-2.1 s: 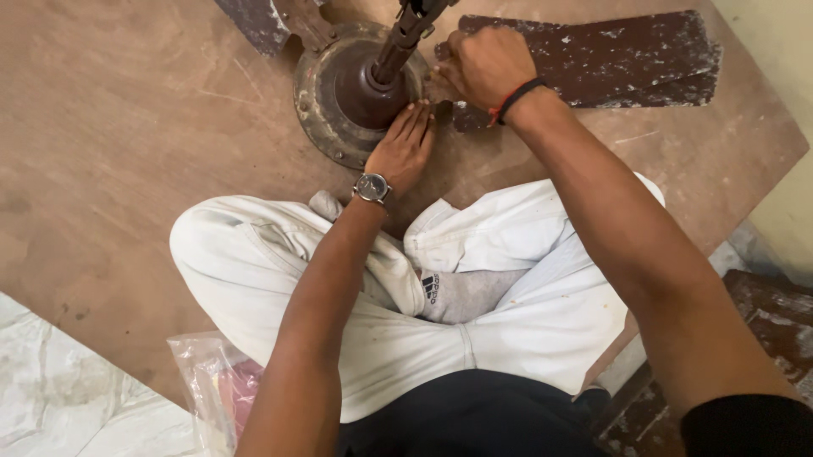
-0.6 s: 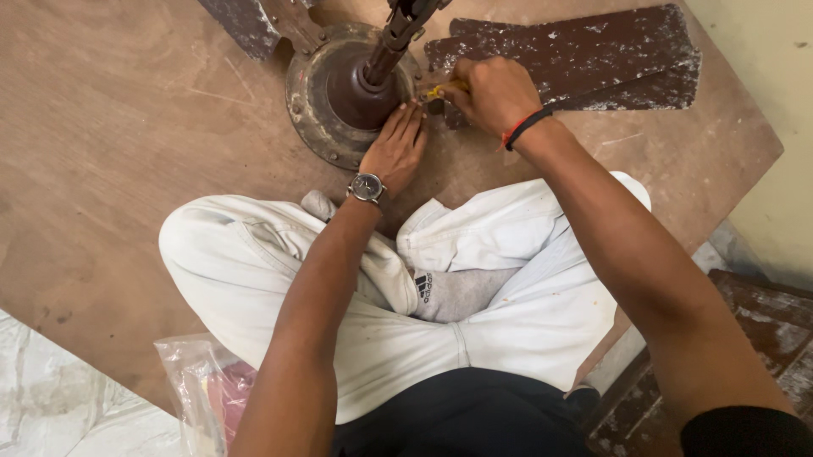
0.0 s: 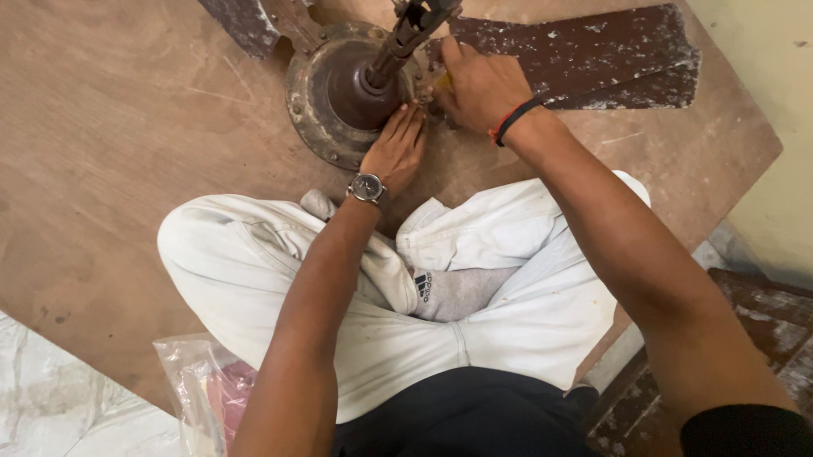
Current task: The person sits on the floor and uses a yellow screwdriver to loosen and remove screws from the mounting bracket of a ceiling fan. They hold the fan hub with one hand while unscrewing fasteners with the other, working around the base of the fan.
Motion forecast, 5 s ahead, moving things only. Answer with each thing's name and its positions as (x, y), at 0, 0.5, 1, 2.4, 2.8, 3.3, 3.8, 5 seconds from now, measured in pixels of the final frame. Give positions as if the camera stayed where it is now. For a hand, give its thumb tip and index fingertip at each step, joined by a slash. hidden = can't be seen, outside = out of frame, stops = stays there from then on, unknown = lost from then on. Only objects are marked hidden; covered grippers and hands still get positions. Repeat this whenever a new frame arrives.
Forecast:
yellow screwdriver: (441, 83) (432, 91) (437, 86) (433, 87) (493, 155) (477, 179) (469, 167) (452, 135)
left hand: (416, 147)/(420, 119) (417, 147)/(420, 122) (416, 147)/(420, 121) (416, 148)/(419, 121) (421, 150)/(427, 118) (408, 110)/(386, 84) (384, 33)/(369, 18) (375, 39)/(353, 24)
right hand: (437, 83)/(454, 55) (431, 82)/(459, 65) (438, 87)/(453, 58) (429, 89)/(452, 84) (494, 151)/(496, 144) (477, 180)/(478, 172) (471, 165)/(471, 163) (443, 129)/(442, 115)

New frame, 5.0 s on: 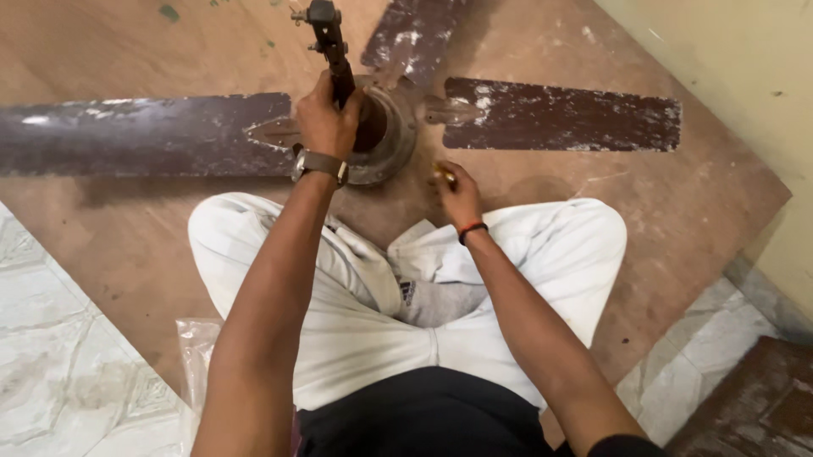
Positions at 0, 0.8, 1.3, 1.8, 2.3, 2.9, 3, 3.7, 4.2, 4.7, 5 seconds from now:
yellow screwdriver: (445, 176) (432, 168) (438, 161) (435, 164) (438, 150) (444, 141) (445, 132) (409, 106) (417, 106) (407, 102) (401, 99)
brown ceiling fan with downrod and two blades: (362, 129) (363, 138) (355, 141) (365, 138) (369, 137) (358, 129) (357, 124) (351, 107) (358, 105) stops
left hand: (360, 89)/(345, 79) (366, 100)/(344, 93) (346, 99)/(330, 90) (363, 90)/(345, 83) (364, 92)/(345, 86) (367, 135)/(319, 75) (369, 132)/(324, 74) (367, 129)/(334, 60) (368, 140)/(333, 58) stops
right hand: (436, 171)/(437, 160) (443, 168)/(437, 162) (453, 163)/(445, 157) (451, 166)/(444, 160) (453, 154)/(448, 147) (449, 146)/(448, 136) (448, 135)/(448, 125) (405, 107)/(414, 96) (407, 106)/(427, 102) (399, 107)/(412, 95) (400, 103)/(397, 67)

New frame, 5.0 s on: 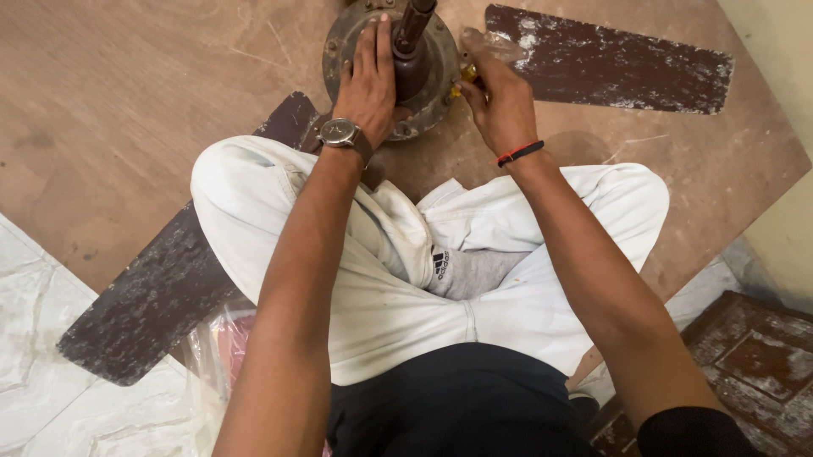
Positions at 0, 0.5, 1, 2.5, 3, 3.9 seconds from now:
right hand: (460, 83)/(467, 40) (463, 74)/(471, 42) (470, 77)/(475, 59) (468, 80)/(472, 62) (461, 78)/(461, 63) (465, 77)/(464, 62)

